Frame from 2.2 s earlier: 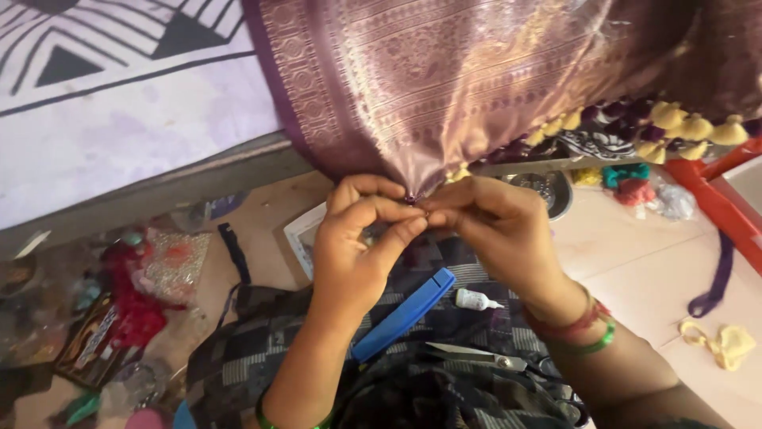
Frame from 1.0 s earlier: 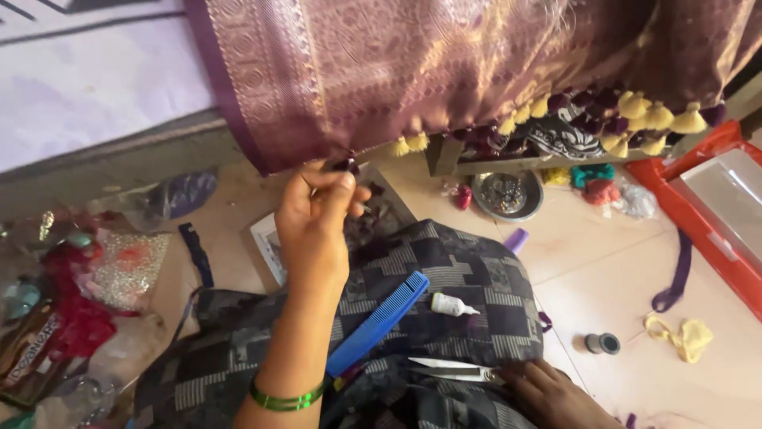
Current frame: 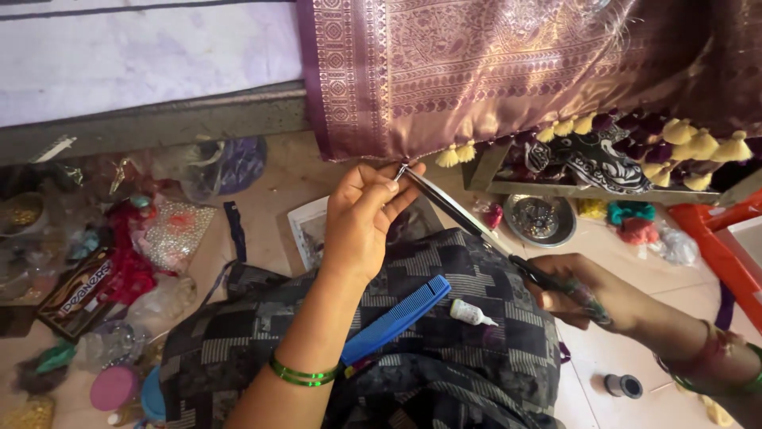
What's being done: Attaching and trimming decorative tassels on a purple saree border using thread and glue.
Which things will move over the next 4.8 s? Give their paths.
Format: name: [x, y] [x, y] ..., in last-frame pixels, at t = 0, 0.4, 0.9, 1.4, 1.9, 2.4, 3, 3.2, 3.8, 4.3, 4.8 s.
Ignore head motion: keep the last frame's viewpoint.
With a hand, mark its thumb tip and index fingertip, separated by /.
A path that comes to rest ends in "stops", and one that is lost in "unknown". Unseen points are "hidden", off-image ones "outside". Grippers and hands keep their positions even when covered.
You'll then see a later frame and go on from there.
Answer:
black-handled scissors: [500, 248] [533, 244] [517, 192] [534, 294] [464, 365] stops
purple and gold saree: [500, 69] [497, 61] [520, 64] [514, 65] [514, 65] [514, 65] [474, 99] [468, 105] [470, 114] [478, 100] [457, 109]
purple thread bundle: [400, 222] [389, 202] [408, 217] [394, 257] [362, 317] [422, 250] [422, 232] [418, 236] [405, 250] [391, 252] [398, 235]
left hand: [390, 183]/[385, 186] [390, 158]/[395, 161] [409, 184]/[420, 182] [390, 256]/[400, 267] [345, 349]/[359, 350] [387, 235]/[369, 184] [381, 191]/[389, 188] [390, 196]/[398, 197] [394, 220]/[395, 198] [380, 210]/[398, 210] [405, 210]/[411, 201]
right hand: [536, 303]/[538, 303] [553, 295]/[576, 286] [538, 250]/[554, 209] [563, 326]/[543, 295] [412, 300]/[406, 293] [466, 227]/[461, 213] [444, 216]/[445, 211] [419, 211]/[413, 211] [438, 223]/[427, 217] [410, 231]/[408, 233] [434, 199]/[448, 170]

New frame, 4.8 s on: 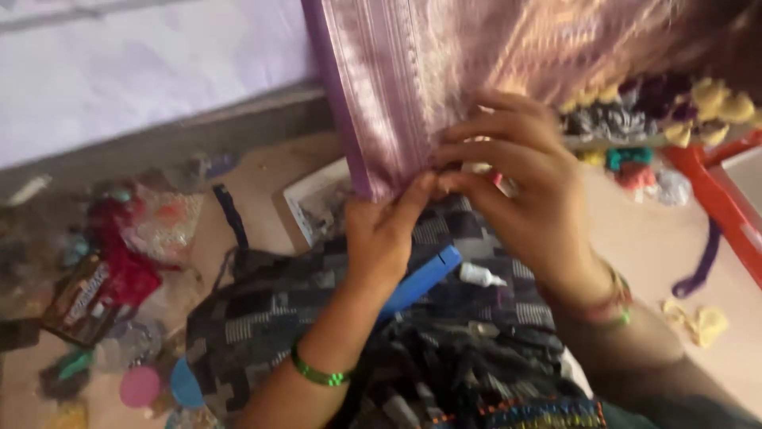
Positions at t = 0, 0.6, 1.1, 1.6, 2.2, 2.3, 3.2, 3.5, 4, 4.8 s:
blue comb: [417, 282] [417, 282] [417, 282] [417, 282] [417, 282] [417, 282] [405, 285] [401, 228] [435, 215] [505, 213]
purple and gold saree: [476, 60] [463, 82] [472, 61] [488, 64] [508, 46] [504, 46] [473, 96] [471, 94] [478, 88] [505, 60]
purple thread bundle: [417, 205] [429, 179] [490, 79] [515, 155] [416, 186] [419, 185] [396, 191] [395, 200] [394, 196] [406, 202]
left hand: [426, 179]/[430, 168] [412, 152]/[432, 137] [402, 154]/[416, 153] [409, 184]/[412, 177] [413, 181]/[430, 179] [414, 181]/[430, 180] [408, 151]/[403, 134] [407, 151]/[409, 148] [411, 149]/[403, 126] [412, 160]/[419, 162]
right hand: [462, 165]/[480, 131] [481, 106]/[484, 110] [651, 5]/[646, 26] [722, 239]/[695, 245] [467, 191]/[437, 196] [437, 141]/[429, 173] [411, 298]/[394, 289] [429, 224]/[418, 213] [466, 217]/[444, 206] [480, 207]/[461, 220]

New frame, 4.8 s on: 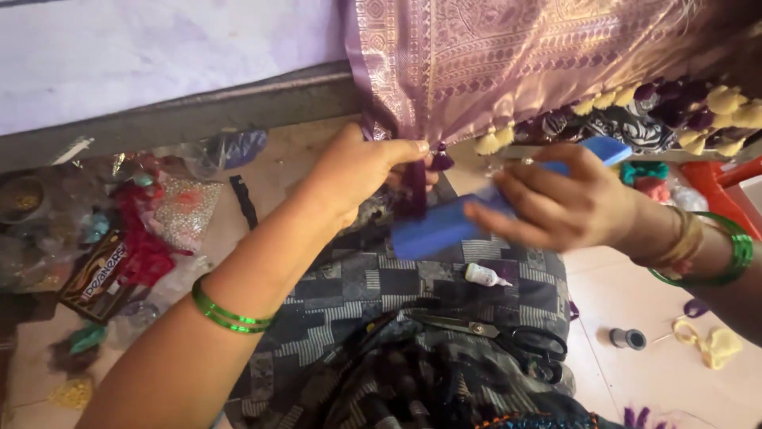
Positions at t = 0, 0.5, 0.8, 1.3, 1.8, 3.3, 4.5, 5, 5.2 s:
blue comb: [510, 198] [509, 157] [487, 250] [374, 258] stops
purple and gold saree: [518, 50] [519, 50] [521, 40] [540, 21] outside [478, 71] [522, 42] [514, 47] [503, 46]
purple thread bundle: [412, 188] [412, 193] [402, 207] [423, 181] [437, 217] [457, 185] [453, 181] [437, 160] [438, 161]
thin silver thread: hidden hidden hidden hidden hidden [459, 220] [437, 230] [428, 206] [425, 196]
left hand: [420, 145]/[427, 149] [421, 145]/[425, 151] [416, 150]/[424, 155] [423, 188]/[428, 184] [437, 191]/[442, 192] [454, 164]/[459, 165] [445, 152]/[460, 157] [424, 138]/[440, 141] [420, 137]/[436, 141]
right hand: [486, 196]/[465, 205] [489, 169]/[476, 162] [473, 264]/[453, 262] [436, 156]/[425, 161] [445, 197]/[426, 215] [505, 247]/[499, 241] [456, 224]/[457, 171] [442, 215]/[461, 181] [437, 214]/[459, 180]

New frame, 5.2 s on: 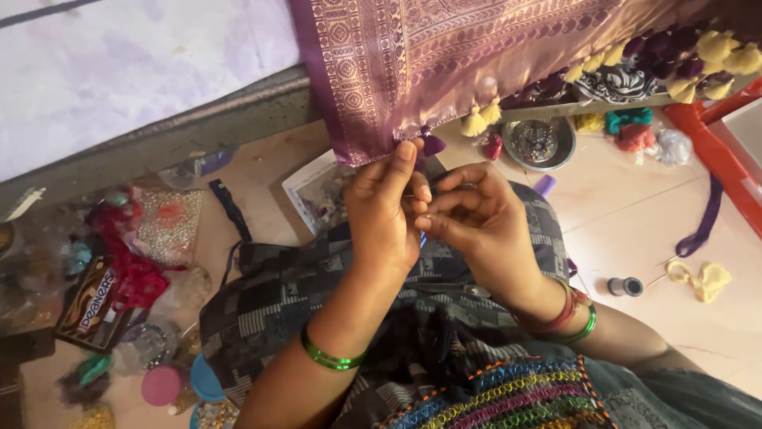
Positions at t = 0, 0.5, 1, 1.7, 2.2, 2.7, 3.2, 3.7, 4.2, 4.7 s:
purple and gold saree: [476, 50] [479, 50] [489, 50] outside [498, 6] [479, 25] [487, 28] [502, 5] [489, 13] [501, 14]
purple thread bundle: [425, 169] [428, 189] [414, 190] hidden hidden [381, 217] [372, 212] [380, 212] [387, 212] [387, 212]
thin silver thread: [417, 205] [423, 211] [408, 219] [375, 166] [387, 160] [397, 164] [398, 179] [396, 171] [393, 164] [385, 164]
left hand: [405, 148]/[420, 148] [420, 161]/[429, 163] [405, 163]/[416, 167] [392, 177]/[398, 169] [390, 169]/[384, 166] [389, 172]/[395, 171] [382, 170]/[382, 166] [378, 176]/[372, 166] [386, 178]/[387, 167] [387, 173]/[385, 170]
right hand: [431, 221]/[448, 184] [435, 217]/[465, 190] [459, 216]/[453, 207] [382, 157]/[349, 149] [373, 141]/[366, 129] [424, 163]/[417, 146] [431, 194]/[414, 182] [380, 151]/[369, 144] [439, 163]/[417, 149] [416, 180]/[397, 168]

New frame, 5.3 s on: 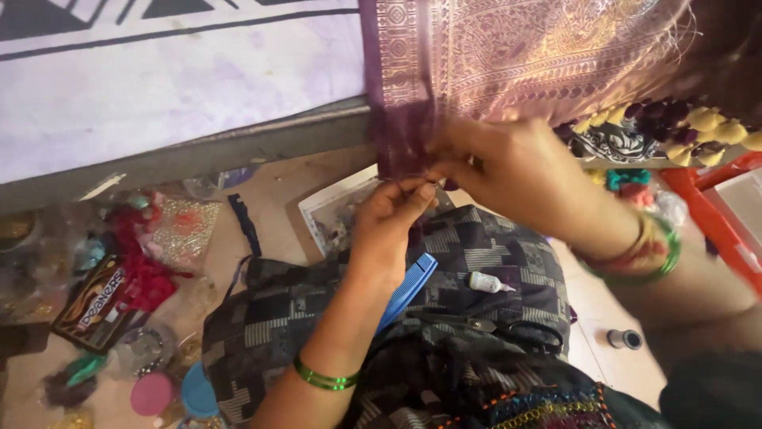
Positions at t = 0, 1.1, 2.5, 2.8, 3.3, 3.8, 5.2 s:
purple and gold saree: [536, 62] [538, 61] [525, 62] [522, 65] [510, 67] [513, 74] [509, 67]
purple thread bundle: [417, 226] [446, 203] [446, 203] [446, 203] [446, 203] [439, 193] hidden
left hand: [429, 190]/[429, 182] [421, 188]/[413, 181] [430, 197]/[429, 193] [428, 193]/[423, 197] [434, 202]/[432, 198] [452, 219]/[446, 209] [427, 193]/[424, 192]
right hand: [435, 168]/[435, 155] [447, 180]/[446, 182] [455, 185]/[443, 154] [447, 192]/[432, 174] [456, 180]/[455, 171] [449, 197]/[450, 192] [454, 204]/[451, 191]

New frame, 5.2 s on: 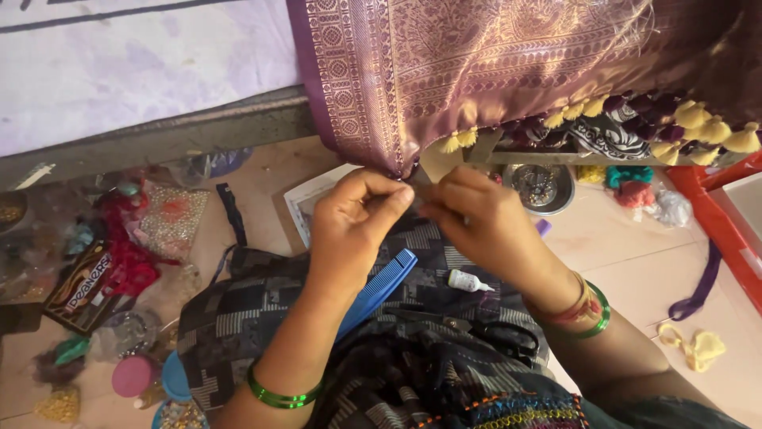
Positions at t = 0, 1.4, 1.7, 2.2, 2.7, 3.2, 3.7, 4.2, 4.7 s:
black-handled scissors: [476, 329] [476, 329] [476, 329] [476, 329] [510, 340] [525, 345] [498, 257] [491, 242] [502, 222]
purple thread bundle: hidden [391, 193] [391, 193] [391, 193] [391, 193] [391, 193] [391, 193] [391, 193] [376, 175]
thin silver thread: [412, 191] [413, 188] [411, 194] [391, 191] [389, 176] [386, 163] [385, 174] [386, 179] [364, 164]
left hand: [404, 193]/[401, 192] [401, 198]/[391, 196] [403, 200]/[395, 195] [363, 183]/[353, 189] [391, 193]/[387, 193] [387, 170]/[384, 173] [381, 189]/[376, 192] [382, 192]/[379, 196] [357, 172]/[356, 172]
right hand: [432, 204]/[427, 191] [441, 181]/[439, 173] [426, 196]/[427, 183] [432, 198]/[433, 197] [460, 302]/[456, 295] [567, 380]/[548, 350] [540, 326]/[539, 308] [529, 303]/[529, 291] [530, 290]/[537, 251]

